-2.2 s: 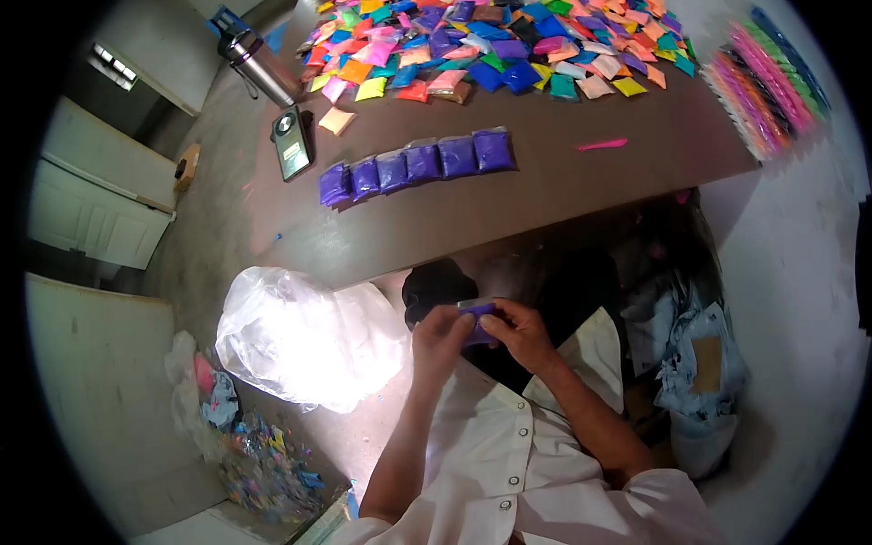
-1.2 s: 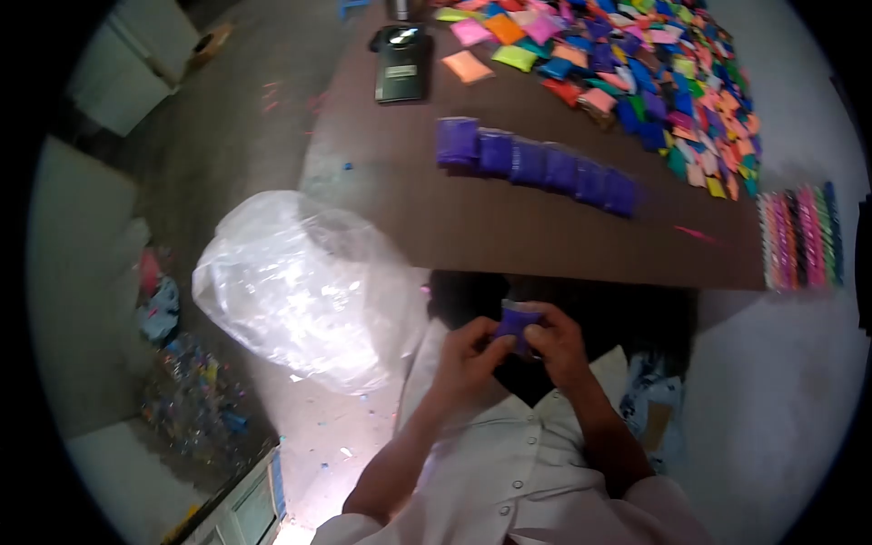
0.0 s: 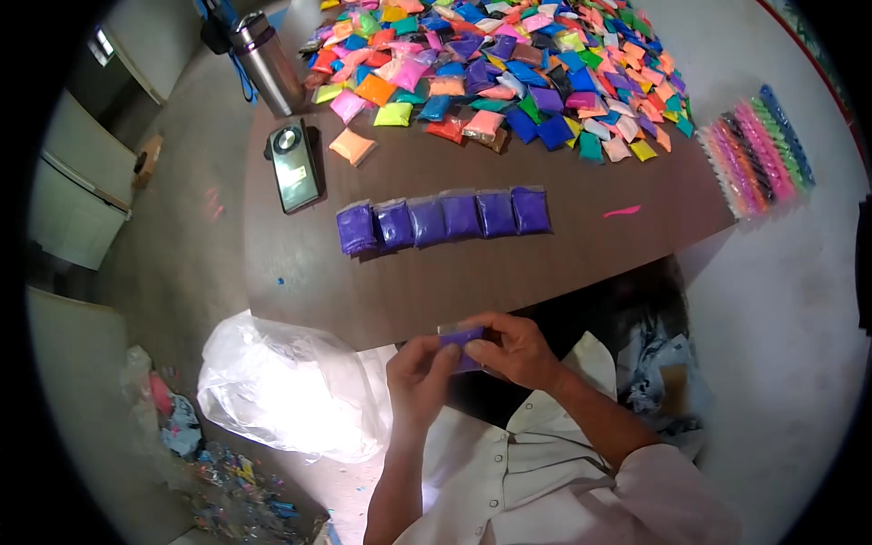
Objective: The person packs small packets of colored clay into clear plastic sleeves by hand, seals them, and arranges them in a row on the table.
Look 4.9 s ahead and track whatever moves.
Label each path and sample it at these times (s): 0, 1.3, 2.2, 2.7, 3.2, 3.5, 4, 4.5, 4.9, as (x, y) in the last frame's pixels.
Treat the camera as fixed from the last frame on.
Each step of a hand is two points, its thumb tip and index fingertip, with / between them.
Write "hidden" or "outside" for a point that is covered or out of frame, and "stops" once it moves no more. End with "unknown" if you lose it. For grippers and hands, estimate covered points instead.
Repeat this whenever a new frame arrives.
purple clay packet: (462, 347) (472, 283) (473, 280) (475, 275) (475, 276) (471, 277) (476, 286) (483, 296) (502, 287)
left hand: (452, 350)/(452, 341) (474, 283)/(473, 276) (482, 285)/(479, 275) (485, 287)/(480, 271) (489, 293)/(483, 272) (480, 292)/(474, 276) (473, 282)/(470, 273) (471, 277)/(478, 283) (441, 273)/(452, 263)
right hand: (471, 347)/(463, 334) (499, 282)/(492, 267) (499, 275)/(494, 260) (500, 272)/(496, 255) (498, 277)/(493, 257) (501, 282)/(496, 260) (499, 282)/(495, 269) (499, 280)/(496, 271) (521, 274)/(517, 257)

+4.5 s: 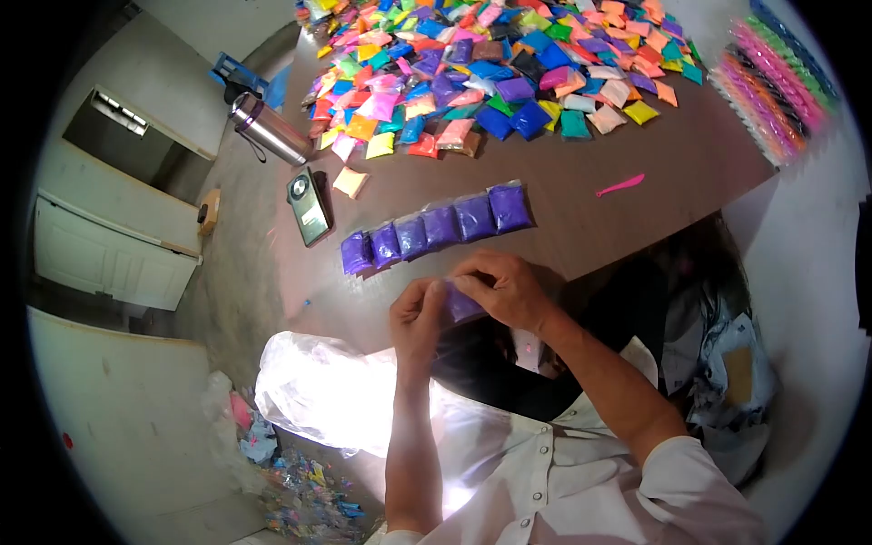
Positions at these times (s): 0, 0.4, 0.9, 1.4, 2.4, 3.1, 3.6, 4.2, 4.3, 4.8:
purple clay packet: (461, 300) (480, 288) (482, 285) (487, 285) (380, 243) stops
purple clay packet: (444, 90) (444, 90) (444, 90) (444, 90) (444, 90) (444, 90) (444, 90) (441, 86) (440, 85) (539, 199)
left hand: (437, 283)/(449, 288) (410, 283)/(423, 272) (398, 288)/(419, 275) (352, 305)/(379, 295) (347, 299)/(364, 294) (350, 300)/(367, 293) (354, 293)/(367, 290) (359, 293)/(373, 292) stops
right hand: (462, 283)/(459, 275) (486, 275)/(481, 259) (484, 324)/(473, 284) (495, 319)/(480, 283) (385, 261)/(366, 241) (388, 248)/(370, 220) (441, 113)/(439, 104) (429, 87)/(442, 73) (425, 86)/(437, 69) (532, 190)/(532, 181)

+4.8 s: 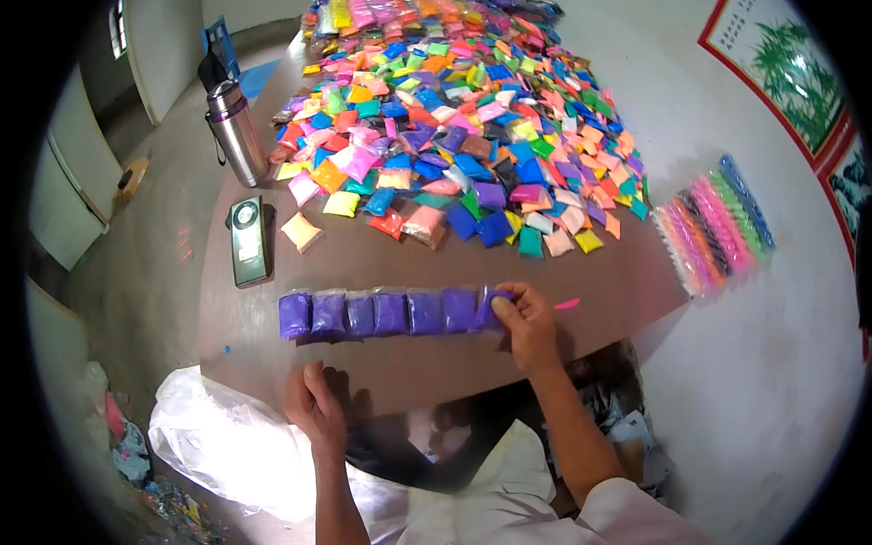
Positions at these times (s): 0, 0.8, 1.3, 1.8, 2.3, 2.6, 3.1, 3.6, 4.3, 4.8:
purple clay packet: (492, 308) (465, 407) (441, 389) (417, 378) (421, 370) (419, 360) (425, 360) (426, 361) (416, 381) (414, 379)
left hand: (309, 368)/(321, 368) (450, 419)/(447, 412) (425, 382)/(425, 387) (404, 362)/(406, 369) (413, 361)/(410, 377) (421, 368)/(412, 383) (425, 373)/(415, 378) (422, 371)/(419, 384) (406, 359)/(409, 369) (404, 360)/(408, 365)
right hand: (495, 303)/(495, 293) (486, 397)/(467, 402) (460, 398)/(458, 378) (424, 358)/(425, 362) (422, 350)/(421, 354) (432, 345)/(426, 350) (435, 351)/(429, 348) (435, 354)/(429, 349) (423, 363)/(421, 358) (425, 364)/(422, 357)

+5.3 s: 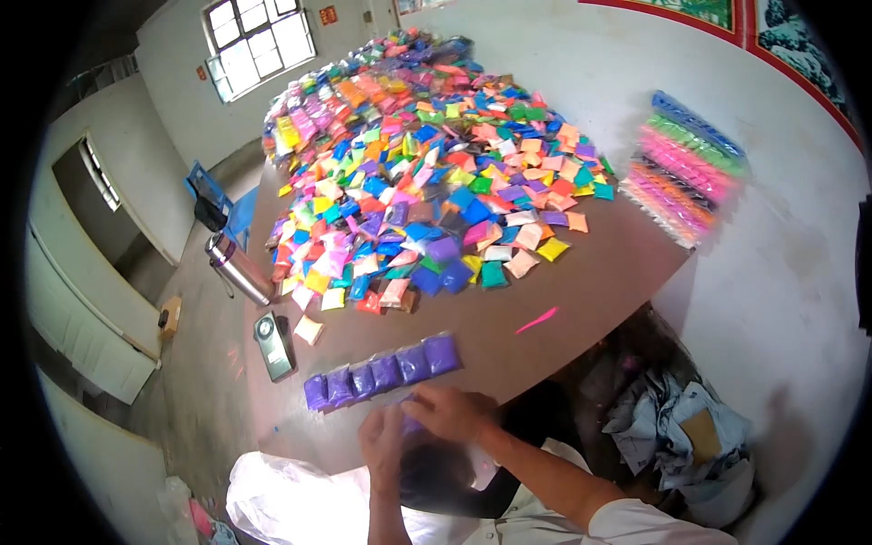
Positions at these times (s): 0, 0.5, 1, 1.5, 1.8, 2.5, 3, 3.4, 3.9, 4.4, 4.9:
purple clay packet: (407, 417) (405, 411) (410, 394) (407, 394) (405, 400) (410, 408) (403, 416) (404, 422) (407, 411) (410, 398) (414, 398)
left hand: (391, 406)/(399, 420) (391, 407)/(404, 419) (403, 402)/(409, 417) (407, 406)/(411, 418) (407, 410)/(408, 421) (409, 414)/(411, 409) (394, 413)/(399, 411) (390, 410)/(395, 410) (399, 411)/(405, 414) (402, 406)/(410, 417) (409, 410)/(402, 408)
right hand: (409, 405)/(413, 401) (409, 407)/(424, 402) (417, 393)/(424, 388) (415, 393)/(416, 388) (412, 396)/(410, 387) (413, 398)/(412, 394) (406, 407)/(406, 401) (403, 410)/(406, 403) (411, 403)/(411, 396) (414, 399)/(412, 387) (411, 400)/(417, 383)

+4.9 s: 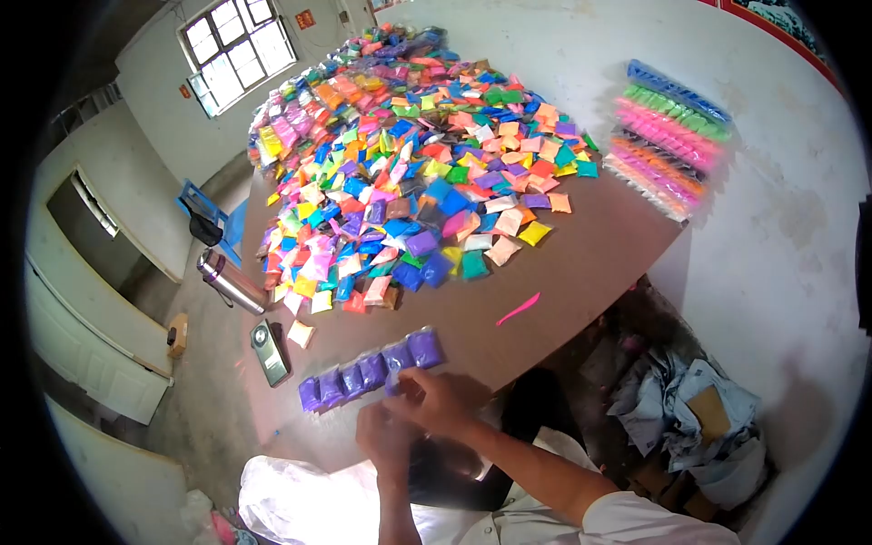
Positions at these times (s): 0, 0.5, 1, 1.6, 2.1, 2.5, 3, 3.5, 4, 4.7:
right hand: (391, 397)/(397, 380) (403, 395)/(400, 390) (402, 398)/(397, 390) (400, 403)/(393, 394) (400, 398)/(392, 392) (391, 405)/(383, 394) (401, 399)/(391, 384) (403, 396)/(392, 381) (404, 396)/(395, 383) (402, 398)/(394, 388)

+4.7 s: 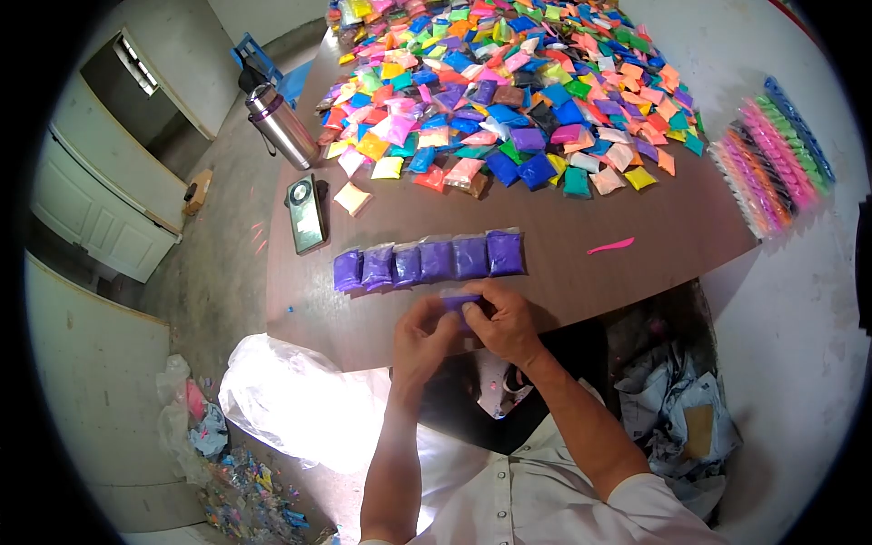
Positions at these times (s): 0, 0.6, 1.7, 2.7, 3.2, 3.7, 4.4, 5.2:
purple clay packet: (461, 309) (459, 318) (457, 323) (581, 288) (627, 293) (645, 293) (623, 297) (625, 304)
pink plastic clay knife: (610, 245) (610, 245) (610, 245) (610, 245) (610, 246) (575, 288) (548, 313) (574, 283)
left hand: (453, 313)/(454, 306) (448, 307)/(450, 302) (432, 298)/(444, 309) (464, 299)/(465, 295) (612, 256)/(612, 249) (582, 323)/(590, 296) (560, 324)/(560, 315) (590, 285)/(580, 286)
right hand: (470, 304)/(464, 289) (464, 309)/(460, 297) (463, 310)/(462, 303) (575, 329)/(585, 299) (616, 326)/(626, 307) (630, 323)/(645, 303) (615, 328)/(624, 308) (616, 333)/(624, 316)

